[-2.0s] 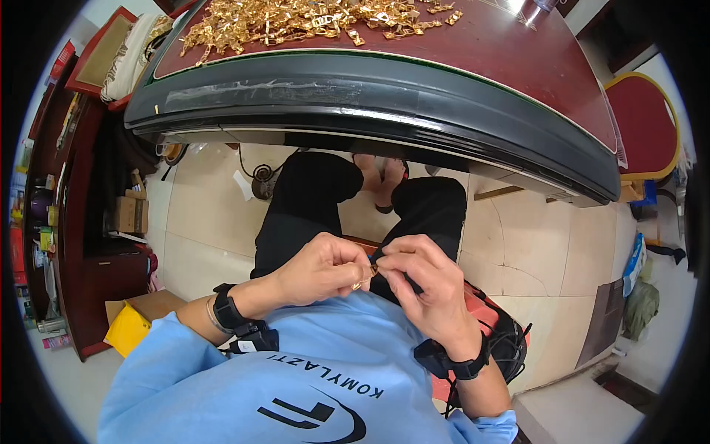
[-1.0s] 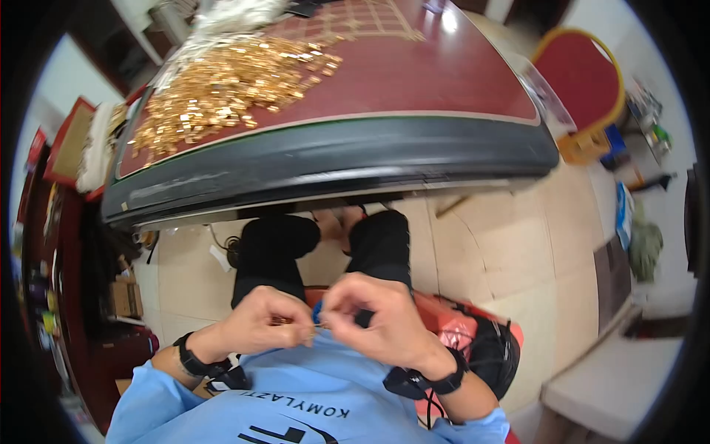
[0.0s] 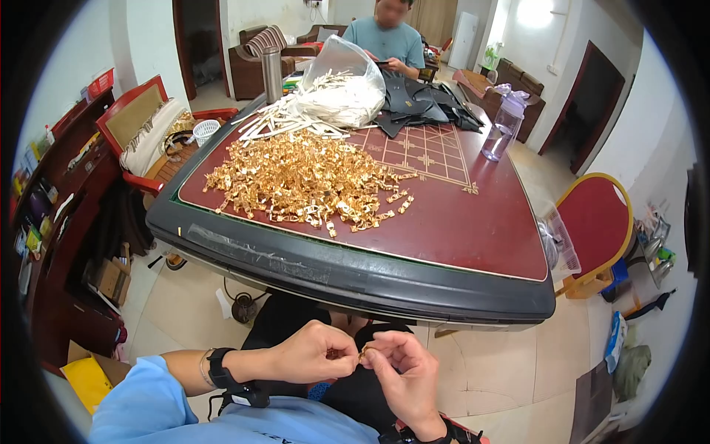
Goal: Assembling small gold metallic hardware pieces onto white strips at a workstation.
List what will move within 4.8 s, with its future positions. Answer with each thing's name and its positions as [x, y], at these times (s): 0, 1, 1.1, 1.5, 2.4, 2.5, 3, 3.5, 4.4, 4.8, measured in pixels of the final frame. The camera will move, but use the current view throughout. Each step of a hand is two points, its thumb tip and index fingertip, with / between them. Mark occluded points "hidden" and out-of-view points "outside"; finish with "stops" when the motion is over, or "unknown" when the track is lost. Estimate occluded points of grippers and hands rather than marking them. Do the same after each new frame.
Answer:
small gold metal buckle: [363, 353] hidden hidden hidden [320, 366] [324, 370] [356, 366] [344, 364] [325, 353] [331, 353]
left hand: [350, 361]/[351, 367] [290, 321]/[307, 322] [285, 320]/[302, 322] [215, 260]/[232, 269] [319, 321]/[360, 338] [322, 326]/[364, 344] [350, 368]/[365, 366] [344, 363]/[345, 376] [325, 359]/[327, 371] [325, 353]/[320, 366]
right hand: [370, 353]/[377, 331] [376, 361]/[375, 346] [375, 362]/[373, 348] [381, 367]/[376, 355] [339, 367]/[335, 355] [340, 370]/[335, 361] [360, 373]/[364, 367] [348, 394]/[348, 381] [334, 389]/[331, 379] [337, 383]/[343, 381]

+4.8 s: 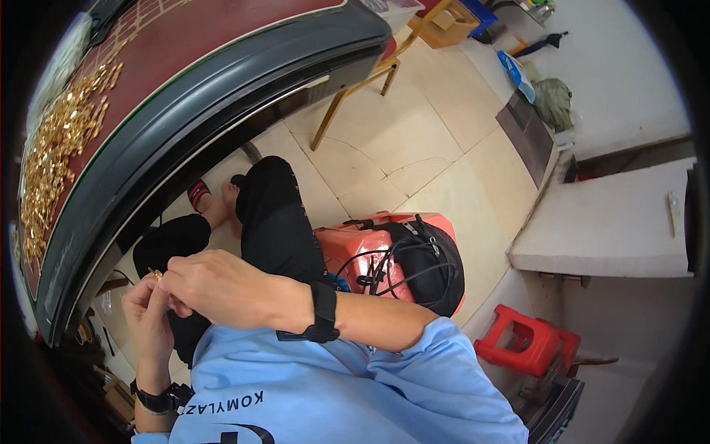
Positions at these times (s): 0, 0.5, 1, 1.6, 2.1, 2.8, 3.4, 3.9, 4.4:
small gold metal buckle: [159, 276] [161, 269] [166, 285] [160, 293] [184, 292] [183, 296] hidden hidden [114, 282]
left hand: [162, 279]/[173, 295] [158, 276]/[170, 285] [154, 276]/[166, 286] [152, 282]/[162, 291] [176, 288]/[188, 297] [177, 292]/[185, 302] [164, 304]/[166, 299] [136, 301]/[143, 295] [115, 280]/[127, 292]
right hand: [190, 300]/[188, 295] [188, 304]/[187, 295] [200, 146]/[214, 130] [145, 208]/[144, 202] [273, 30]/[294, 25] unknown

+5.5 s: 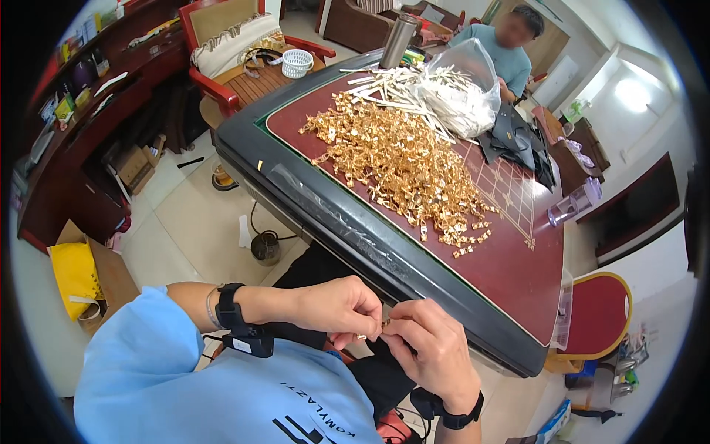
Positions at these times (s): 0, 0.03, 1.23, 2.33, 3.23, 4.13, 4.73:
small gold metal buckle: [380, 326] [380, 325] [360, 334] [370, 320] [376, 313] [394, 305] [408, 286]
left hand: [373, 331]/[370, 339] [372, 332]/[370, 339] [369, 331]/[362, 342] [377, 318]/[371, 331] [377, 312]/[373, 326] [389, 312]/[382, 326] [400, 300]/[397, 311]
right hand: [393, 337]/[395, 330] [393, 337]/[394, 330] [385, 330]/[382, 320] [389, 322]/[388, 313] [392, 312]/[393, 306] [401, 305]/[406, 302] [413, 292]/[419, 280]

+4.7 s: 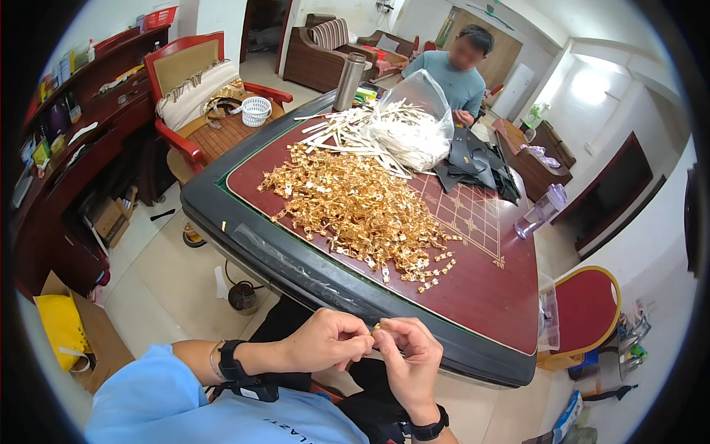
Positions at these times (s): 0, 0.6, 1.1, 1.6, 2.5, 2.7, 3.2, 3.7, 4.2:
small gold metal buckle: [374, 329] [383, 298] hidden hidden hidden hidden hidden hidden hidden
pile of gold metal pieces: [355, 209] [355, 209] [360, 210] [353, 202] [353, 193] [355, 192] [360, 196] [358, 194] [364, 198]
left hand: [368, 343]/[367, 353] [380, 303]/[386, 307] [340, 258]/[346, 240] [339, 264]/[346, 240] [343, 267]/[348, 247] [341, 265]/[347, 247] [340, 256]/[345, 228] [326, 260]/[324, 213] [332, 242]/[319, 201]
right hand: [379, 333]/[384, 322] [434, 275]/[433, 277] [409, 295]/[433, 259] [366, 279]/[373, 233] [396, 243]/[390, 217] [404, 240]/[398, 213] [414, 290]/[431, 256] [413, 274]/[430, 239] [413, 292]/[432, 263]

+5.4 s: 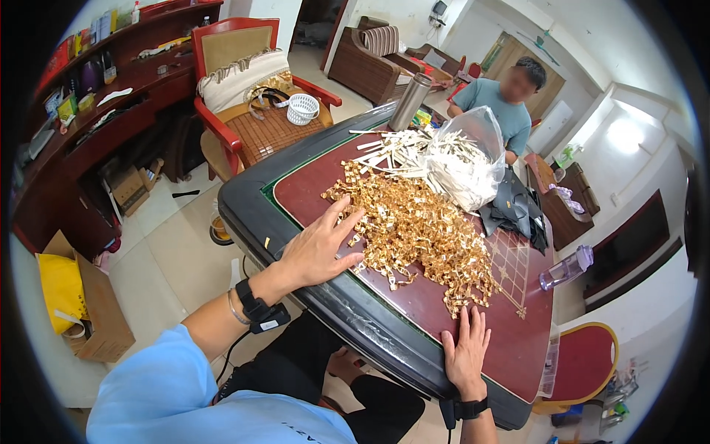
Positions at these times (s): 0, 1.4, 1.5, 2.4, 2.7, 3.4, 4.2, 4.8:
pile of gold metal pieces: [419, 231] [409, 227] stops
left hand: [359, 256]/[359, 209] [353, 244]/[352, 224] [353, 244]/[352, 225] [354, 244]/[354, 227] [354, 244]/[353, 227] [350, 248]/[351, 229] [343, 250]/[348, 230] [346, 253]/[350, 232]
right hand: [444, 335]/[466, 310] [453, 333]/[471, 312] [453, 333]/[471, 313] [454, 334]/[472, 314] [453, 335]/[473, 313] [497, 279]/[513, 253] [475, 232]/[479, 214] [473, 236]/[469, 228]

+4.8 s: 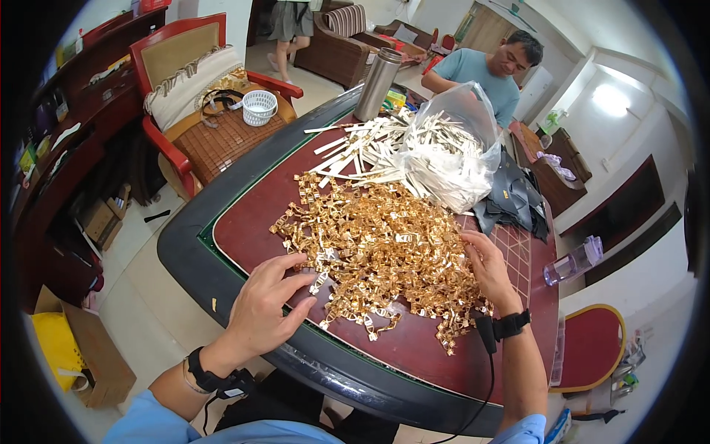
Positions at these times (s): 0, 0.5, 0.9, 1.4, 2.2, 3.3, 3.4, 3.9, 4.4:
clear plastic bag of white strips: [453, 150] [453, 150] [453, 150] [453, 150] [451, 147] [482, 179] stops
right hand: [469, 246]/[464, 236] [473, 259]/[470, 246] [479, 265]/[477, 252] [470, 228]/[467, 207] [462, 221]/[459, 208] [490, 222]/[489, 211] [501, 212]/[498, 204] [487, 206]/[488, 201] [487, 216]/[488, 215]

